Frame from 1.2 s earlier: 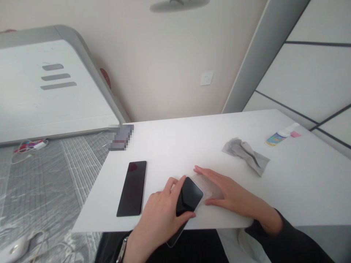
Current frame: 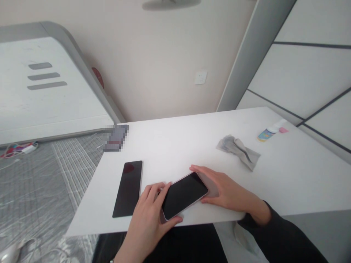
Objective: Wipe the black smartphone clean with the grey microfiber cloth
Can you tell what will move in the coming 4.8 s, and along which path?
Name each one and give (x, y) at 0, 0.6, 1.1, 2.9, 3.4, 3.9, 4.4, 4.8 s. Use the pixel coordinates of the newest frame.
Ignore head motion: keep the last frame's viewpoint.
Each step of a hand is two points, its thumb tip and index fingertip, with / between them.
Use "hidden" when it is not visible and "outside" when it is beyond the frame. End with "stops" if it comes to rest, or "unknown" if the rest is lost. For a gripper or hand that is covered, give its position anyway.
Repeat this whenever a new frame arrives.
pink smartphone: (184, 195) (185, 192) (184, 186) (164, 174) (160, 169) stops
clear phone case: (202, 187) (186, 192) (183, 186) hidden hidden hidden hidden hidden
black smartphone: (128, 188) (128, 188) (128, 188) (129, 188) (162, 193) (197, 197) (197, 178) (198, 176)
grey microfiber cloth: (239, 151) (239, 151) (239, 151) (239, 151) (239, 151) (231, 144) (200, 194) (195, 196)
left hand: (177, 214)/(174, 184) (166, 202)/(159, 175) (166, 194)/(162, 182) (135, 198)/(111, 182) unknown
right hand: (198, 199)/(190, 169) (200, 201)/(193, 168) (205, 185)/(198, 159) (177, 165)/(171, 153) (176, 158)/(168, 150) (231, 150)/(230, 153) (194, 250)/(186, 201) (192, 249)/(181, 199)

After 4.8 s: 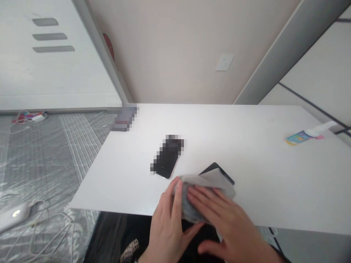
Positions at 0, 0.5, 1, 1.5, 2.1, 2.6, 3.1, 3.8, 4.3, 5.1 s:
black smartphone: (211, 170) (193, 201) (186, 204) (195, 199) (192, 207) (194, 214) (196, 192) (198, 194) (198, 196) (210, 164)
grey microfiber cloth: (206, 191) (218, 174) (207, 184) (222, 173) (212, 181) (206, 181) (226, 179) (222, 168) (222, 168) (206, 192)
left hand: (198, 214)/(180, 180) (191, 216)/(182, 184) (198, 217)/(181, 184) (204, 218)/(181, 183) (205, 220)/(181, 183) (204, 219)/(180, 182) (206, 222)/(181, 182) (201, 216)/(179, 182) (191, 215)/(184, 185) (191, 218)/(183, 187)
right hand: (195, 243)/(190, 191) (201, 212)/(208, 171) (194, 242)/(196, 186) (195, 224)/(197, 180) (189, 231)/(188, 184) (186, 248)/(185, 188) (206, 233)/(202, 187) (206, 208)/(200, 171) (206, 197)/(202, 167) (197, 260)/(185, 211)

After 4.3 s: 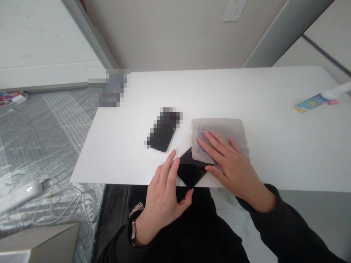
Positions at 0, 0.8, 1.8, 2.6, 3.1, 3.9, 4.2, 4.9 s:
black smartphone: (193, 167) (207, 135) (190, 176) (189, 171) (199, 162) (192, 155) (195, 148) (203, 147)
grey microfiber cloth: (219, 140) (202, 163) (206, 148) (212, 148) (204, 164) (199, 153) (183, 168) (170, 183)
left hand: (187, 184)/(179, 157) (186, 186)/(178, 159) (182, 181)/(180, 159) (181, 181)/(178, 160) (188, 185)/(179, 166) (174, 175)/(182, 163) (175, 176)/(180, 170) (169, 174)/(178, 166)
right hand: (201, 167)/(198, 140) (192, 217)/(181, 180) (190, 176)/(192, 141) (193, 192)/(197, 146) (192, 213)/(200, 156) (190, 189)/(199, 141) (187, 200)/(185, 153) (184, 219)/(169, 176)

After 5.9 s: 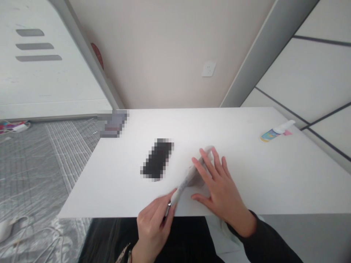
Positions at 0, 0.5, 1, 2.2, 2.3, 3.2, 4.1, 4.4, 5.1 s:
black smartphone: (172, 202) (195, 160) (194, 163) (200, 157) (172, 200) (194, 162) (199, 155) (200, 155) (199, 158)
grey microfiber cloth: (193, 174) (169, 202) (164, 206) (173, 197) (190, 173) (170, 195) (176, 188) stops
left hand: (171, 204)/(176, 197) (168, 206)/(173, 199) (166, 207)/(173, 207) (169, 205)/(171, 212) (171, 204)/(175, 199) (170, 205)/(170, 212) (170, 204)/(173, 203) (169, 203)/(172, 207) (168, 204)/(173, 207)
right hand: (183, 206)/(189, 163) (173, 245)/(169, 186) (166, 249)/(163, 194) (180, 222)/(175, 179) (184, 205)/(186, 166) (177, 250)/(167, 190) (179, 242)/(172, 182) (177, 232)/(173, 178) (175, 237)/(172, 183)

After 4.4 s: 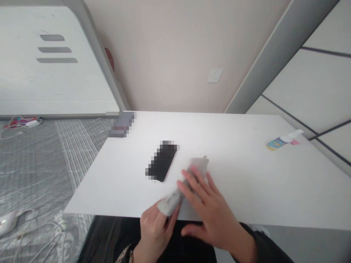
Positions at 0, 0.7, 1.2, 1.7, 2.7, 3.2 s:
black smartphone: (205, 158) (204, 161) (200, 164) (172, 210) (181, 197) (189, 221)
grey microfiber cloth: (184, 188) (183, 189) (175, 195) (186, 184) (198, 176) (200, 200)
left hand: (172, 204)/(175, 208) (172, 205)/(176, 208) (171, 205)/(173, 217) (174, 204)/(176, 208) (174, 206)/(180, 198) (203, 210)/(203, 204)
right hand: (179, 234)/(177, 180) (178, 239)/(176, 184) (176, 234)/(172, 191) (181, 224)/(182, 179) (184, 206)/(186, 171) (203, 235)/(204, 195)

